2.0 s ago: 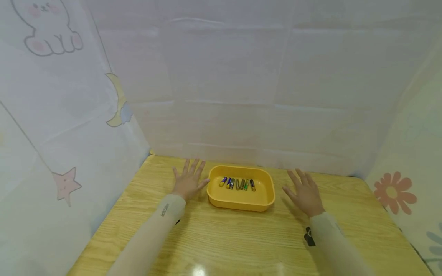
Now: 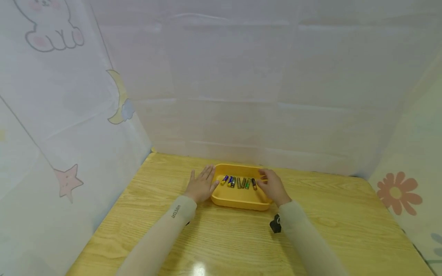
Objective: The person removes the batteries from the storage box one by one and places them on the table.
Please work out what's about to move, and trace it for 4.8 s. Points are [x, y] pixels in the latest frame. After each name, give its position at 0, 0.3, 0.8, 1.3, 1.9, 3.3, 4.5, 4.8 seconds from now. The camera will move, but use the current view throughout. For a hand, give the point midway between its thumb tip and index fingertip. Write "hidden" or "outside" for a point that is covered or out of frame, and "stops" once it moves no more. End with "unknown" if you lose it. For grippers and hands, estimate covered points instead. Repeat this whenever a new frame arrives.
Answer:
right hand: [262, 176] [260, 179] [259, 182] [259, 183] [259, 186] [255, 188] [252, 185] [252, 186]

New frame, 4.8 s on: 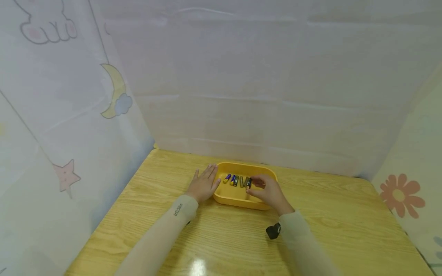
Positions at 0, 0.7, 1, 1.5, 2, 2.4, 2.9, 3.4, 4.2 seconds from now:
black and gold battery: [249, 184] [248, 189] [246, 193] [238, 201] [227, 210] [220, 213] [216, 216] stops
right hand: [253, 185] [253, 190] [251, 194] [243, 203] [231, 211] [224, 215] [219, 216] [218, 218] [217, 220]

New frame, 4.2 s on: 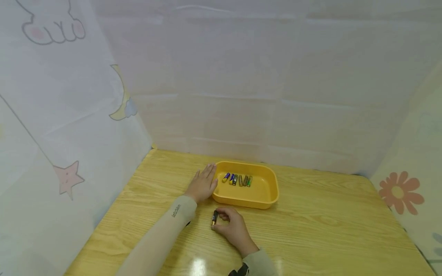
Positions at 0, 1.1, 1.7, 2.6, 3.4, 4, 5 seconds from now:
right hand: [217, 219] [217, 220] [218, 218] [230, 204] [248, 181] [252, 174] [253, 177]

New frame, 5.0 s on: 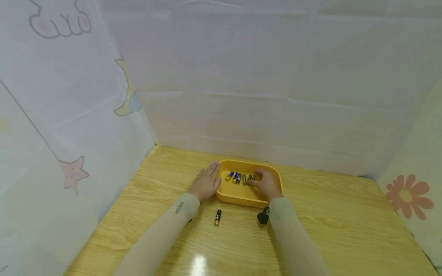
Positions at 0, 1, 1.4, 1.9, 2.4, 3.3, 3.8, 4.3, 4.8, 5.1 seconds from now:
green and gold battery: [253, 179] [253, 180] [253, 181] [253, 180] [251, 178] [248, 177] [248, 178] [248, 179] [248, 184] [246, 190]
right hand: [257, 177] [258, 181] [257, 180] [256, 181] [255, 178] [253, 177] [252, 178] [253, 180] [252, 186] [251, 191]

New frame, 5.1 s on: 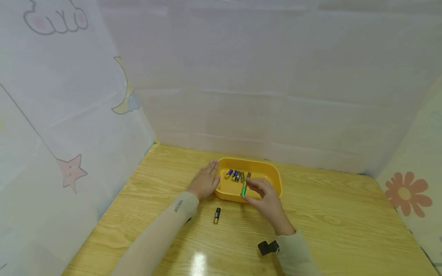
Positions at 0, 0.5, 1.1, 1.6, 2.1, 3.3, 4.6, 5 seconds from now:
green and gold battery: [244, 189] [240, 197] [234, 205] [230, 211] [228, 214] [227, 218] stops
right hand: [249, 190] [245, 199] [239, 206] [234, 212] [231, 215] [229, 219] stops

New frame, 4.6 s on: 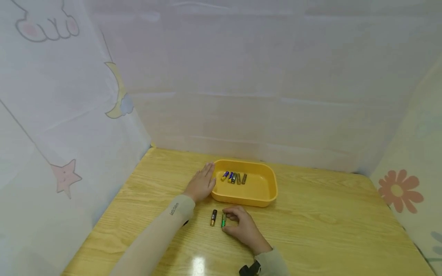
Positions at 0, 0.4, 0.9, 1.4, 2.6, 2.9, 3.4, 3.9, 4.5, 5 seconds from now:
right hand: [226, 221] [226, 220] [231, 213] [239, 204] [250, 177] [249, 175] [247, 175] [249, 178] stops

